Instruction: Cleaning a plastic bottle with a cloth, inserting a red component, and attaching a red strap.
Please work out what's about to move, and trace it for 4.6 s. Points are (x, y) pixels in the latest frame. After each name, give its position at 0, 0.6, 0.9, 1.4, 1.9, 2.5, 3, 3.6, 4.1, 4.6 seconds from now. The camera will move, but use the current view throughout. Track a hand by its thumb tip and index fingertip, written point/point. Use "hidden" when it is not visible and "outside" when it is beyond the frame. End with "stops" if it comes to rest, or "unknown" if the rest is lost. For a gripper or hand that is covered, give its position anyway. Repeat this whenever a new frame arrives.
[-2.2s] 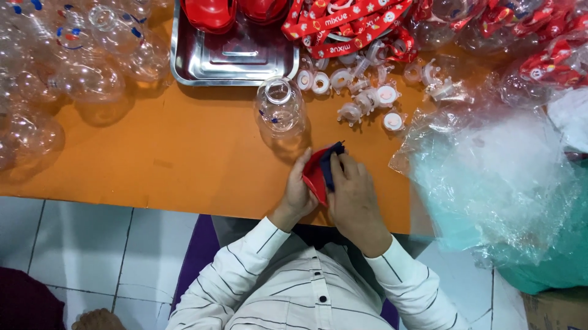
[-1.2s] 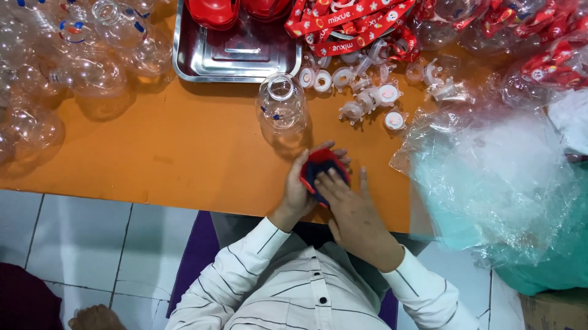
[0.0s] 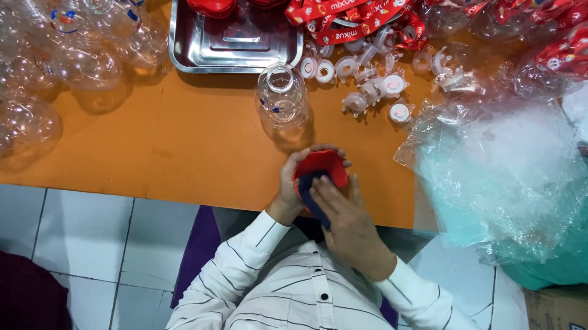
dark blue cloth: (314, 194) (307, 193) (306, 195) (344, 160) (319, 165) (316, 174) (340, 154) (325, 154) (325, 170) (324, 168)
left hand: (307, 150)/(332, 149) (305, 148)/(330, 145) (309, 144)/(334, 142) (303, 147)/(320, 142) (311, 143)/(333, 138) (308, 140)/(335, 144) (305, 147)/(324, 145) (312, 139)/(329, 142) (314, 138)/(340, 145) (311, 132)/(325, 148)
right hand: (322, 223)/(311, 188) (313, 208)/(295, 185) (307, 211)/(295, 181) (345, 169)/(344, 160) (316, 173)/(306, 165) (307, 180)/(302, 175) (328, 161)/(330, 154) (327, 186)/(311, 167) (331, 206)/(311, 176) (322, 205)/(304, 168)

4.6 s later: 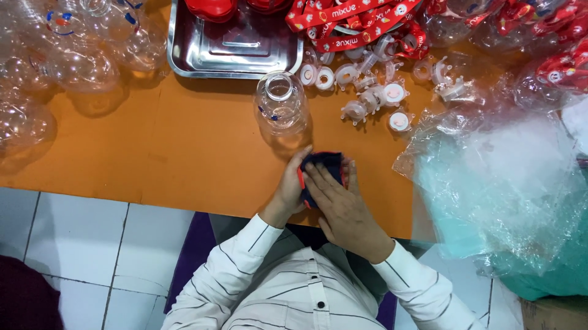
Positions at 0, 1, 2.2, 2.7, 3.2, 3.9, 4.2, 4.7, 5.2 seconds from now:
dark blue cloth: (322, 175) (322, 193) (304, 184) (306, 174) (323, 164) (317, 207) (328, 209) (327, 160) (315, 184)
left hand: (309, 139)/(322, 155) (309, 154)/(336, 147) (301, 150)/(332, 142) (292, 148)/(326, 135) (295, 151)/(316, 150) (297, 152)/(326, 146) (298, 152)/(328, 145) (300, 150)/(317, 147) (299, 154)/(328, 142)
right hand: (319, 212)/(301, 175) (324, 215)/(307, 196) (312, 206)/(293, 181) (310, 198)/(296, 167) (326, 192)/(314, 158) (336, 223)/(320, 213) (346, 221)/(334, 205) (329, 183)/(317, 159) (314, 214)/(299, 192)

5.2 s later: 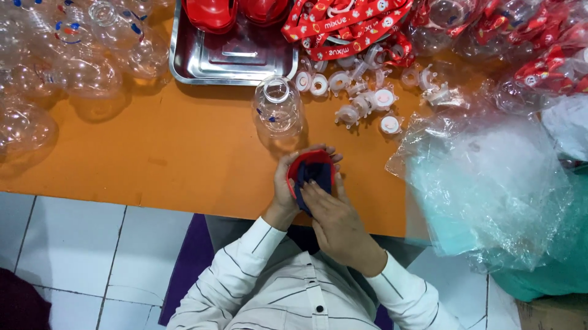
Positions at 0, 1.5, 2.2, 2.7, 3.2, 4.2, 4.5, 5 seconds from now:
dark blue cloth: (312, 182) (309, 176) (305, 160) (314, 178) (301, 186) (320, 166) (318, 176) (327, 172)
left hand: (296, 155)/(324, 144) (291, 154)/(319, 141) (293, 141)/(314, 142) (293, 152)/(322, 142) (294, 154)/(324, 145) (306, 158)/(319, 143) stops
right hand: (312, 212)/(297, 191) (316, 207)/(297, 187) (311, 200)/(295, 161) (326, 206)/(310, 181) (307, 213)/(291, 186) (343, 162)/(324, 153) (323, 188)/(326, 147) (341, 185)/(331, 148)

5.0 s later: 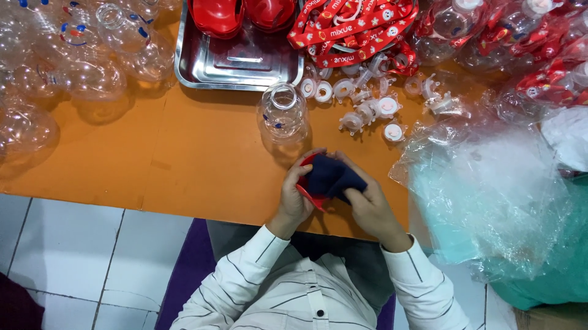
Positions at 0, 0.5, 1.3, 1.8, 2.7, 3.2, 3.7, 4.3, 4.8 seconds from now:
red curved plastic component: (315, 182) (313, 182) (314, 184) (316, 181) (332, 159) (353, 149) (348, 130) (344, 131) (354, 132)
dark blue cloth: (333, 178) (340, 179) (317, 179) (314, 171) (363, 168) (336, 158) (361, 134) (361, 128) (374, 123)
left hand: (309, 165)/(321, 149) (307, 165)/(318, 151) (305, 163)/(327, 151) (299, 156)/(330, 149) (303, 140)/(325, 147) (334, 141)/(344, 143) (341, 118)/(350, 115) (349, 120)/(346, 108) (353, 117)/(354, 110)
right hand: (347, 191)/(337, 154) (351, 164)/(342, 155) (325, 187)/(317, 172) (320, 200)/(307, 169) (338, 181)/(344, 177) (334, 182)/(334, 154) (354, 154)/(362, 119) (368, 153)/(368, 121) (389, 144)/(380, 112)

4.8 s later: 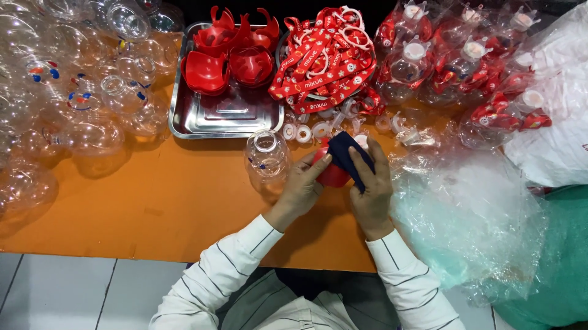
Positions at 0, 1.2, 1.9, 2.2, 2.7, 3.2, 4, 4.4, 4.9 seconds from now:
red curved plastic component: (333, 168) (330, 160) (327, 165) (323, 164) (323, 165) (334, 161) (333, 168) (322, 158) (337, 165)
dark blue cloth: (348, 159) (345, 152) (333, 152) (329, 152) (329, 154) (352, 146) (333, 145) (327, 151) (348, 147)
left hand: (330, 155)/(330, 148) (326, 156)/(333, 149) (326, 159)/(338, 155) (309, 157)/(330, 154) (307, 154)/(331, 153) (324, 155)/(332, 153) (330, 193)/(346, 177) (327, 175)/(330, 159) (328, 186)/(335, 174)
right hand: (364, 176)/(352, 149) (330, 177)/(337, 149) (331, 170)/(330, 141) (329, 168)/(327, 139) (329, 172)/(328, 143) (354, 167)/(355, 138) (337, 159)/(327, 138) (326, 175)/(318, 147) (368, 145)/(352, 135)

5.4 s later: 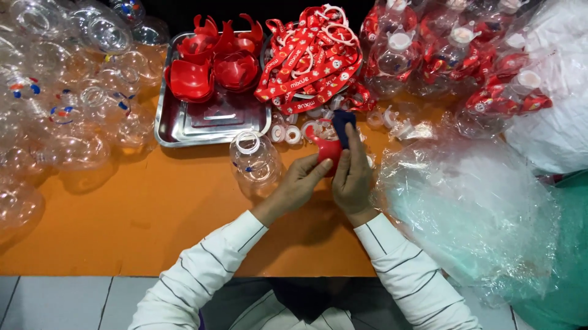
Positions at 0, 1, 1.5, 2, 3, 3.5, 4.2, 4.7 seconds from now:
red curved plastic component: (329, 149) (315, 140) (314, 148) (312, 153) (324, 152) (313, 152) (324, 161) (324, 180)
dark blue cloth: (344, 127) (299, 146) (308, 141) (325, 134) (312, 150) (310, 142) (334, 145) (337, 169)
left hand: (332, 161)/(345, 159) (269, 134)/(313, 135) (270, 143)/(310, 142) (327, 171)/(326, 164) (315, 194)/(311, 192) (311, 177)/(304, 188) (327, 179)/(333, 171) (311, 173)/(311, 188)
right hand: (348, 153)/(348, 127) (283, 199)/(293, 147) (289, 184)/(304, 132) (330, 159)/(327, 124) (315, 170)/(301, 152) (313, 167)/(304, 146) (339, 141)/(327, 141) (328, 146)/(322, 150)

